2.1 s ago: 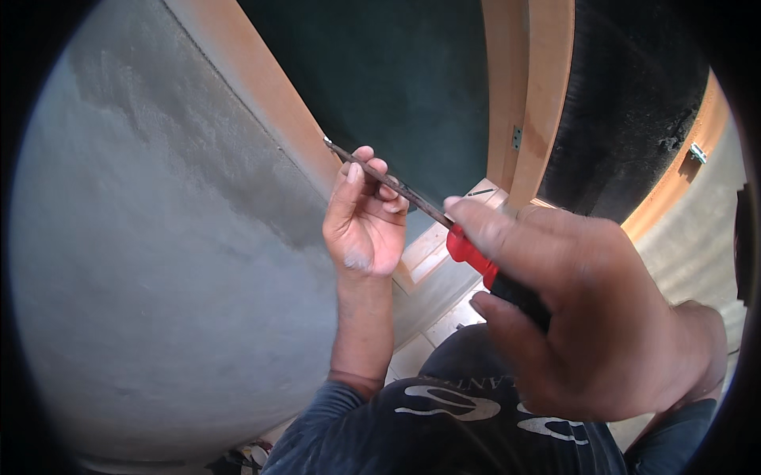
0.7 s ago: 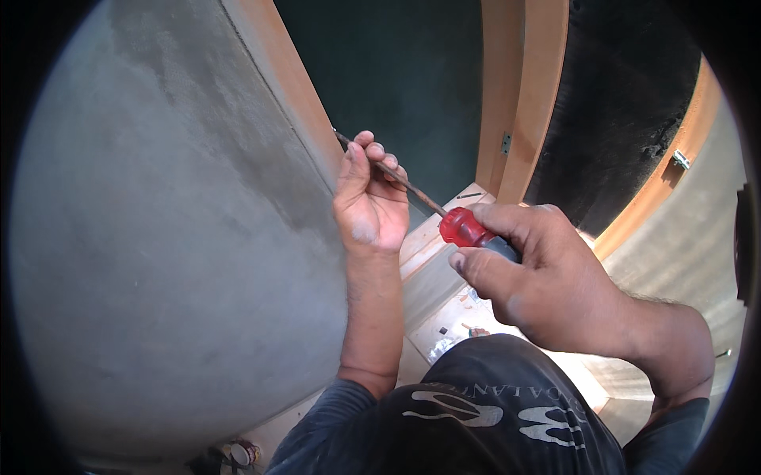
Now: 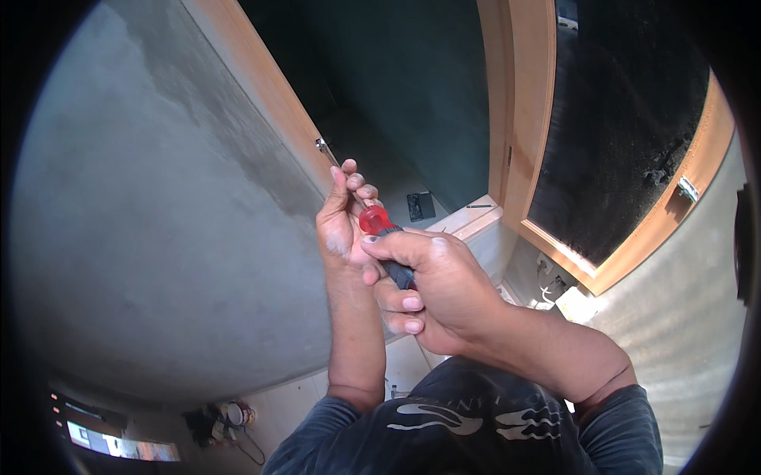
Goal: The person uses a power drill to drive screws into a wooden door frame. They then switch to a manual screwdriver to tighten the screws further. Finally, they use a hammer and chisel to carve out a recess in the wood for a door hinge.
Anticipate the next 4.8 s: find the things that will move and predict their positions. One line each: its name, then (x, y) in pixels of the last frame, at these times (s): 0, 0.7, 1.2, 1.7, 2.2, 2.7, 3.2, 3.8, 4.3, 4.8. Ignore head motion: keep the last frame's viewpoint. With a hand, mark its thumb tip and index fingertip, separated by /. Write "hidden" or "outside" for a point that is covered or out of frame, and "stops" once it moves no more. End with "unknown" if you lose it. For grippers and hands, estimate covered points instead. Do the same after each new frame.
red and black screwdriver: (372, 216) (396, 186) (405, 189) (404, 192) (403, 195) (409, 189) (412, 188) (420, 170) stops
left hand: (328, 170)/(349, 164) (341, 154)/(351, 149) (352, 158)/(364, 152) (350, 156)/(362, 149) (348, 155)/(360, 147) (343, 148)/(357, 141) (343, 148)/(355, 142) (341, 148)/(357, 139) (331, 164)/(335, 148) (329, 157)/(329, 143)
right hand: (375, 238)/(363, 257) (417, 210)/(414, 200) (431, 227)/(429, 206) (409, 214)/(419, 207) (417, 229)/(419, 236) (426, 222)/(439, 211) (431, 196)/(443, 188) (444, 195)/(455, 167) (442, 204)/(462, 161) (453, 198)/(466, 158)

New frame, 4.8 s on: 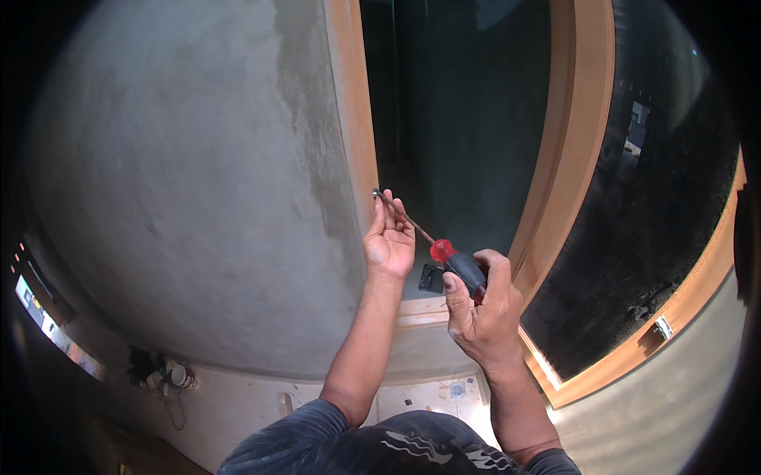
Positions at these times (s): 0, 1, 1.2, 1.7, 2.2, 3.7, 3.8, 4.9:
red and black screwdriver: (439, 248) (442, 247) (439, 251) (474, 266) (509, 322) (457, 288) (456, 292) (455, 302)
small metal latch plate: (376, 194) (376, 194) (376, 194) (376, 191) (383, 191) (434, 307) (432, 308) (406, 315)
left hand: (376, 207)/(380, 196) (376, 192)/(382, 189) (376, 192)/(381, 189) (376, 192)/(380, 189) (378, 192)/(381, 189) (429, 303)/(430, 312) (429, 307)/(429, 315) (404, 314)/(403, 314)
right hand: (455, 278)/(476, 252) (451, 284)/(471, 258) (447, 270)/(470, 250) (491, 306)/(504, 277) (497, 354)/(502, 338) (445, 287)/(446, 291) (448, 290)/(449, 294) (455, 302)/(456, 303)

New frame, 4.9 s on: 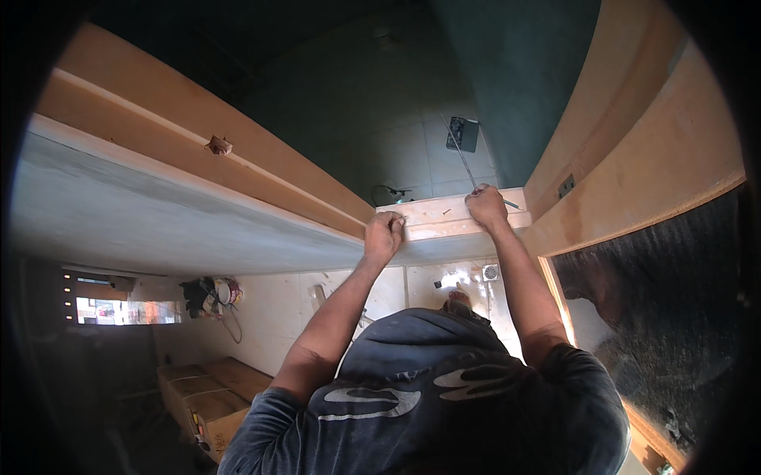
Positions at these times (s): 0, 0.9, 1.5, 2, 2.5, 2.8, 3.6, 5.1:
red and black screwdriver: (476, 188) (481, 191) (410, 313) (403, 323) (382, 299) (366, 303) (374, 303) (374, 303)
small metal latch plate: (402, 221) (407, 220) (475, 206) stops
wooden-handled chisel: hidden hidden (354, 343) (354, 343) (354, 343) (355, 346) (365, 371) (354, 229)
claw hammer: (364, 319) (364, 319) (364, 319) (364, 319) (364, 319) (364, 319) (401, 352) (538, 354)
left hand: (398, 221)/(398, 221) (407, 226)/(405, 218) (396, 394)/(394, 399) (401, 404)/(404, 406) (384, 364)/(377, 364) (364, 350)/(359, 350) (381, 370)/(387, 364) (412, 232)/(381, 222)
right hand: (471, 198)/(473, 198) (463, 196)/(470, 206) (425, 319)/(438, 313) (422, 324)/(424, 320) (394, 298)/(397, 294) (378, 307)/(378, 300) (411, 363)/(419, 356) (505, 278)/(489, 234)

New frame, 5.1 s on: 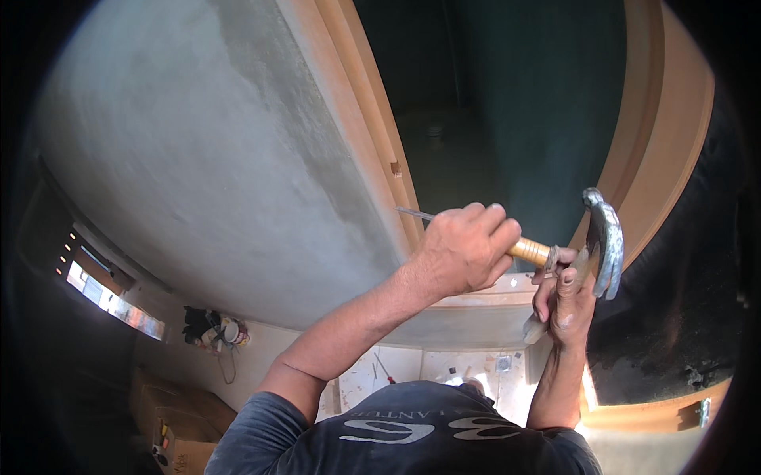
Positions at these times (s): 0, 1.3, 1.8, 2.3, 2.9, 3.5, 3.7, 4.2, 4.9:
wooden-handled chisel: (487, 237) (483, 178) (476, 170) (476, 168) (485, 200) (477, 209) (473, 207) (474, 213) (474, 215)
claw hammer: (597, 252) (583, 209) (558, 195) (583, 178) (593, 223) (571, 229) (570, 228) stops
left hand: (511, 250)/(501, 237) (523, 168)/(500, 168) (514, 158)/(497, 159) (510, 156)/(492, 160) (519, 199)/(506, 193) (514, 216)/(488, 211) (510, 214)/(483, 211) (516, 211)/(488, 210) (517, 223)/(481, 223)
right hand: (566, 267)/(550, 258) (556, 226)/(543, 227) (558, 219)/(550, 212) (567, 199)/(547, 213) (578, 244)/(564, 250) (560, 248)/(546, 263) (559, 248)/(544, 263) stops

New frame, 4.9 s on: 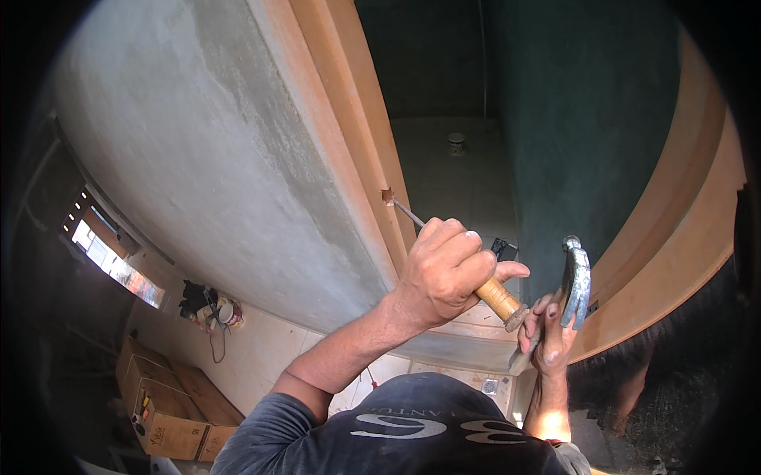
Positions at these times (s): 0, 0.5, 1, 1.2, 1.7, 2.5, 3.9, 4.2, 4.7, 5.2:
wooden-handled chisel: (467, 268) (470, 256) (473, 247) (476, 245) (469, 242) (409, 287) (473, 227) (474, 222) (479, 220) (475, 204)
claw hammer: (571, 291) (567, 289) (566, 288) (564, 288) (580, 305) (561, 305) (577, 297) (574, 295) (592, 283) (592, 262)
left hand: (517, 280)/(475, 276) (516, 260)/(475, 264) (517, 248)/(481, 254) (520, 243)/(484, 251) (517, 238)/(478, 245) (462, 288)/(427, 283) (514, 216)/(485, 232) (515, 211)/(487, 226) (515, 207)/(487, 221) (516, 198)/(494, 206)
right hand: (556, 303)/(540, 314) (552, 304)/(536, 313) (551, 304)/(535, 314) (552, 305)/(536, 313) (546, 321)/(541, 309) (543, 323)/(536, 324) (557, 310)/(548, 315) (555, 305)/(546, 311) (545, 295)/(538, 285) (569, 273)/(551, 270)

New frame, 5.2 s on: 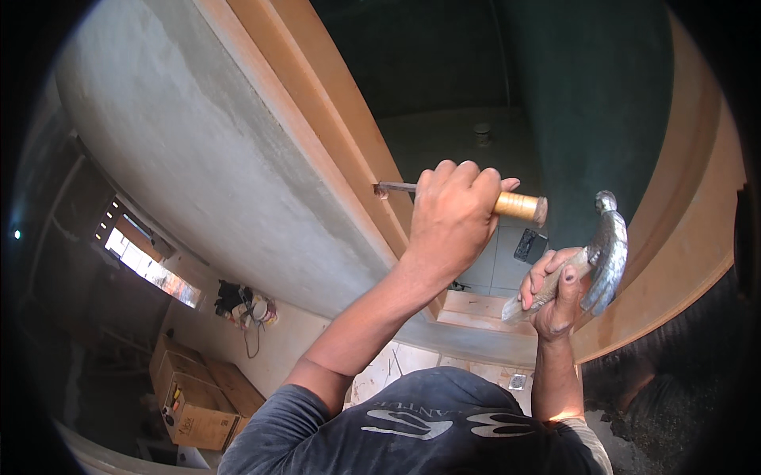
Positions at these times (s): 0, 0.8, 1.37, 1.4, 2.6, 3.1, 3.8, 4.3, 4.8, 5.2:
wooden-handled chisel: (467, 198) (471, 197) (474, 202) (474, 202) (466, 213) (315, 263) (387, 277) (347, 280) (380, 274) (416, 277)
claw hammer: (598, 256) (586, 256) (593, 257) (594, 256) (560, 256) (580, 271) (586, 277) stops
left hand: (511, 189)/(486, 199) (506, 196)/(490, 195) (508, 203)/(500, 198) (508, 203)/(501, 198) (504, 211)/(482, 213) (334, 288)/(342, 276) (444, 301)/(410, 268) (383, 344)/(383, 279) (439, 318)/(408, 272) (477, 299)/(424, 282)
right hand: (572, 268)/(555, 265) (567, 264)/(551, 268) (579, 265)/(554, 266) (578, 266)/(554, 266) (536, 273)/(533, 267) (556, 282)/(549, 289) (564, 286)/(555, 296) (561, 289)/(554, 301) stops

